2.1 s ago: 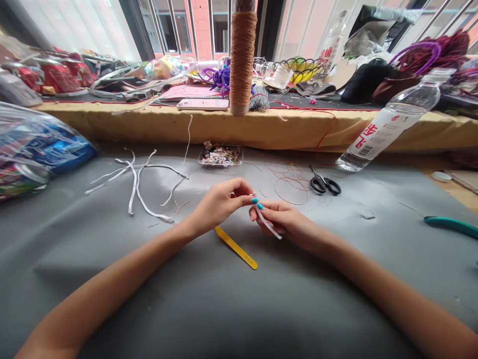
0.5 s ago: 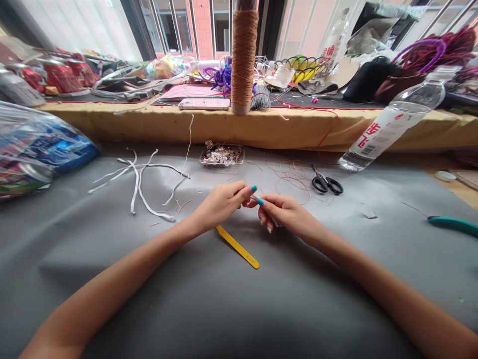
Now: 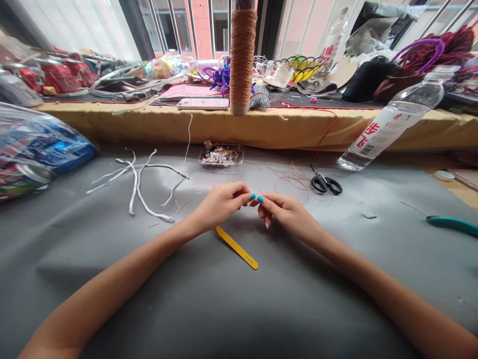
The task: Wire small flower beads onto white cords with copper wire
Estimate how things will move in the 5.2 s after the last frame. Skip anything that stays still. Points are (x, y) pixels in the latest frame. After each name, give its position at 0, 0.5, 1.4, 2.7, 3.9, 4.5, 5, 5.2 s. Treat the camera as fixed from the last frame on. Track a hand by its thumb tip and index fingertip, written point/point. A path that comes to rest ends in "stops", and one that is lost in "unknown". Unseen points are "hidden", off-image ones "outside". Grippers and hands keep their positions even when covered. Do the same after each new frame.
folded white cord with copper wire: (258, 201) (257, 205) (262, 211) (259, 207) (262, 210) (256, 209) stops
left hand: (252, 195)/(249, 204) (255, 201)/(257, 205) (252, 205)/(249, 211) (257, 202)/(250, 215) (260, 206)/(256, 212) (259, 206)/(252, 215) (261, 206)/(250, 216) (260, 209)/(252, 219)
right hand: (258, 198)/(260, 216) (256, 206)/(256, 219) (259, 208)/(260, 227) (254, 203)/(263, 222) (262, 196)/(254, 194) (268, 191)/(261, 185) (318, 153)/(307, 163) (265, 195)/(256, 197)

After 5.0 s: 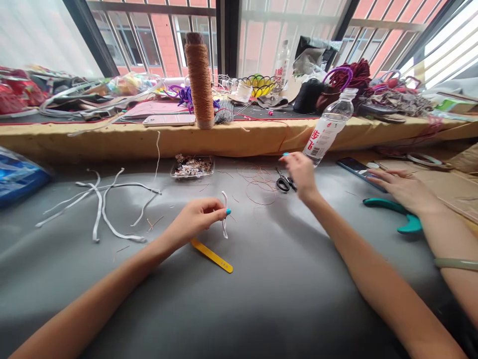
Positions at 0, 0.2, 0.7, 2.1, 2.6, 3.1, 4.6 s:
folded white cord with copper wire: (225, 214) (225, 217) (226, 215) (227, 205) (227, 212) (232, 204) (228, 215)
left hand: (228, 211)/(221, 222) (228, 214)/(223, 224) (227, 215)/(226, 224) (219, 210)/(225, 205) (225, 209)/(226, 211) (222, 209)/(222, 211) (222, 214)/(223, 217)
right hand: (273, 158)/(267, 167) (230, 200)/(225, 203) (228, 199)/(231, 205) (234, 191)/(232, 198) (230, 196)/(230, 203) (228, 205)/(228, 207) (229, 215)/(231, 219)

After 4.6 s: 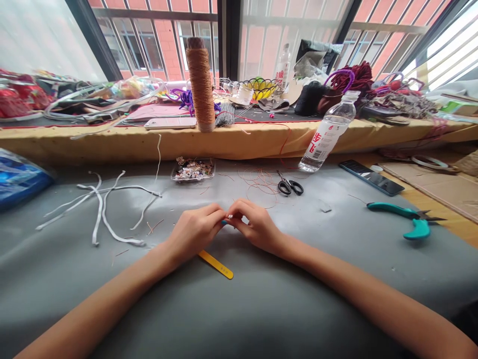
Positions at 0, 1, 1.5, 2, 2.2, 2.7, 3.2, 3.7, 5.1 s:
folded white cord with copper wire: (229, 218) (231, 212) (226, 216) (227, 217) (226, 215) (227, 209) (289, 164) (275, 169) (225, 212)
left hand: (222, 217)/(223, 220) (228, 217)/(228, 220) (228, 214)/(230, 219) (230, 214)/(228, 221) (229, 214)/(228, 218) (229, 215)/(227, 226) (227, 210)/(228, 221) (228, 214)/(231, 223) (217, 208)/(232, 200)
right hand: (230, 218)/(231, 223) (227, 214)/(231, 213) (229, 208)/(230, 205) (230, 202)/(231, 204) (227, 207)/(231, 210) (228, 207)/(224, 210) (283, 163)/(280, 165) (276, 173)/(274, 175) (226, 211)/(225, 219)

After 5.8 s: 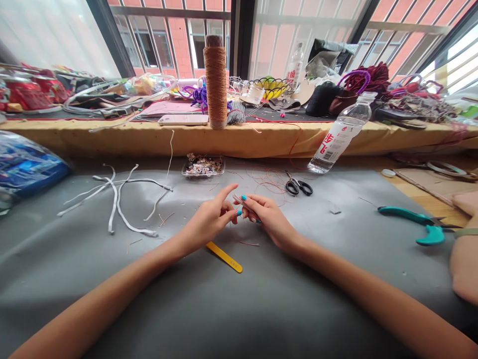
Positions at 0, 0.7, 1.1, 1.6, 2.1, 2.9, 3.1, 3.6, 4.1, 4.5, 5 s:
folded white cord with copper wire: (242, 202) (238, 210) (241, 211) (237, 213) (242, 203) (239, 210) (241, 206) (238, 212) (237, 209) (242, 206) (241, 213)
left hand: (236, 211)/(239, 187) (231, 208)/(233, 211) (237, 212)/(238, 213) (233, 208)/(232, 213) (237, 213)/(245, 213) (235, 215)/(234, 217) (238, 214)/(242, 216) (228, 211)/(230, 215) (234, 218)/(231, 226) (232, 213)/(240, 212) (229, 216)/(234, 224)
right hand: (243, 196)/(243, 210) (243, 207)/(244, 215) (241, 207)/(241, 214) (243, 212)/(244, 220) (246, 200)/(246, 207) (243, 210)/(243, 217) (244, 203)/(244, 208) (242, 211)/(244, 219) (242, 209)/(241, 215) (242, 201)/(243, 209) (241, 212)/(242, 216)

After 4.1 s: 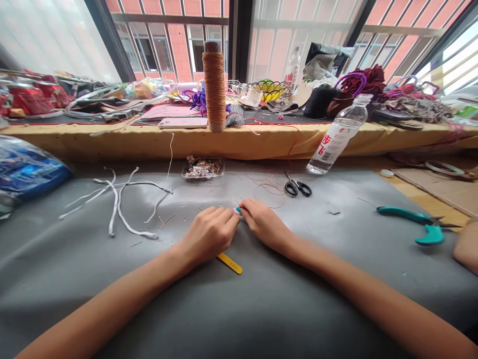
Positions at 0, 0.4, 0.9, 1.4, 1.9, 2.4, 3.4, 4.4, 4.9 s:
folded white cord with copper wire: (237, 210) (241, 208) (240, 214) (250, 203) (236, 193) (264, 235) (263, 224) (249, 208) (238, 209)
left hand: (233, 220)/(230, 228) (231, 214)/(239, 214) (229, 218)/(234, 225) (239, 211)/(226, 214) (224, 203)/(220, 209) (240, 230)/(237, 237) (241, 226)/(237, 235) (243, 211)/(231, 216) (239, 211)/(233, 215)

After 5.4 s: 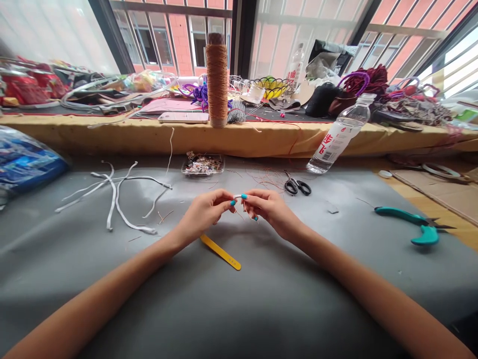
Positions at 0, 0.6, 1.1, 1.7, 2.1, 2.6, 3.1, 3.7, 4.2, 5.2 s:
right hand: (242, 197)/(242, 205) (241, 200)/(243, 210) (240, 199)/(233, 201) (239, 198)/(234, 201) (239, 198)/(236, 202) (240, 198)/(237, 201) (239, 199)/(238, 198) (238, 198)/(238, 200) (239, 199)/(238, 202) (240, 203)/(237, 205)

